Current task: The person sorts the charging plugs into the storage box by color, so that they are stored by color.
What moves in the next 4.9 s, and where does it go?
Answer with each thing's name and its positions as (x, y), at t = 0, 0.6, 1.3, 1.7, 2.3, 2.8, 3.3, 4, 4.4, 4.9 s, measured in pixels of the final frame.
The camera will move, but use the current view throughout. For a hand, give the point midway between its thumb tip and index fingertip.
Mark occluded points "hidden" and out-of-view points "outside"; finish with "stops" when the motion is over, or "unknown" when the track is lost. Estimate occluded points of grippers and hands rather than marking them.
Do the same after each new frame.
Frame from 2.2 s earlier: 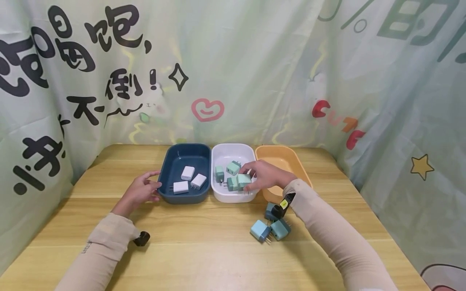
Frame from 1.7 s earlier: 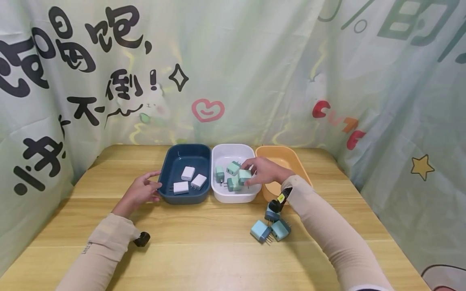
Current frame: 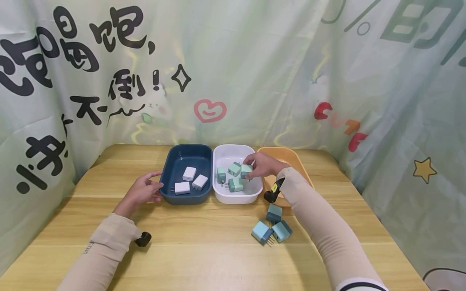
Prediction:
right hand: (248, 172) (252, 172) (260, 178) (266, 187) (276, 203) (281, 218) (285, 228) (287, 233) stops

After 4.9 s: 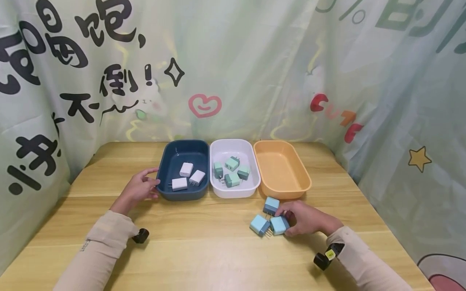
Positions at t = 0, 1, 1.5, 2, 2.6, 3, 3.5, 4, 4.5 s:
blue charging plug: (280, 225) (280, 208) (280, 200) (278, 190) (277, 179) (276, 175) (274, 169) stops
right hand: (286, 228) (286, 211) (285, 203) (283, 193) (282, 183) (281, 177) (280, 172) (280, 169) (279, 168)

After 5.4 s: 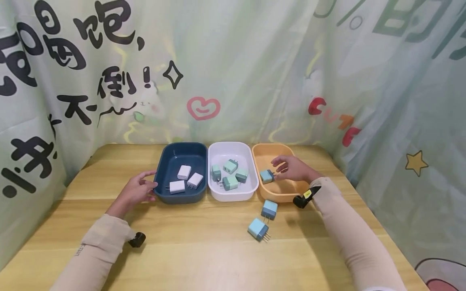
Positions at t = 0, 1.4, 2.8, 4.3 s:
right hand: (278, 171) (281, 190) (281, 213) (275, 214)

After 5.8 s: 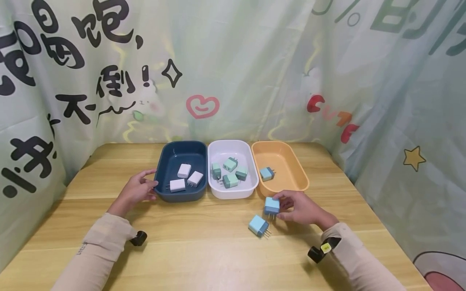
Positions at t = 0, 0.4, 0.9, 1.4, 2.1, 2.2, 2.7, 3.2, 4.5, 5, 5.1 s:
blue charging plug: (272, 206) (274, 199) (275, 192) (277, 184) (277, 177) (278, 175) (278, 172) (280, 170) (280, 165) stops
right hand: (279, 210) (282, 204) (283, 194) (284, 187) (285, 180) (285, 178) (286, 174) (288, 172) (287, 168) stops

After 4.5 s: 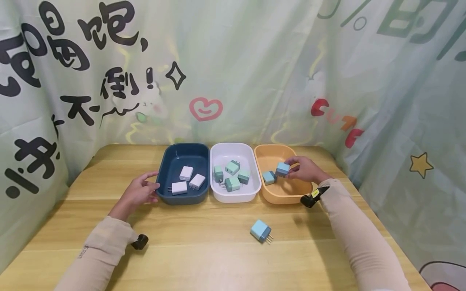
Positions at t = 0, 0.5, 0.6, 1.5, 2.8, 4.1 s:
blue charging plug: (282, 169) (284, 169) (284, 169) (289, 178) hidden (291, 178)
right hand: (290, 172) (291, 172) (292, 171) (294, 175) (281, 192) (267, 223)

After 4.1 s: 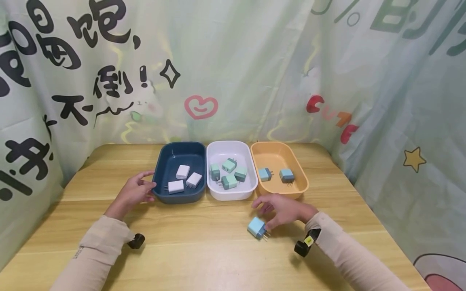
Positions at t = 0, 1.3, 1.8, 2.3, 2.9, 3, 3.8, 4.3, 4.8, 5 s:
blue charging plug: (257, 227) (257, 227) (257, 220) (257, 213) (260, 199) (261, 197) (267, 182) (269, 174) (270, 169) (270, 167)
right hand: (263, 220) (263, 230) (264, 224) (263, 217) (266, 204) (266, 201) (273, 184) (276, 177) (275, 172) (275, 171)

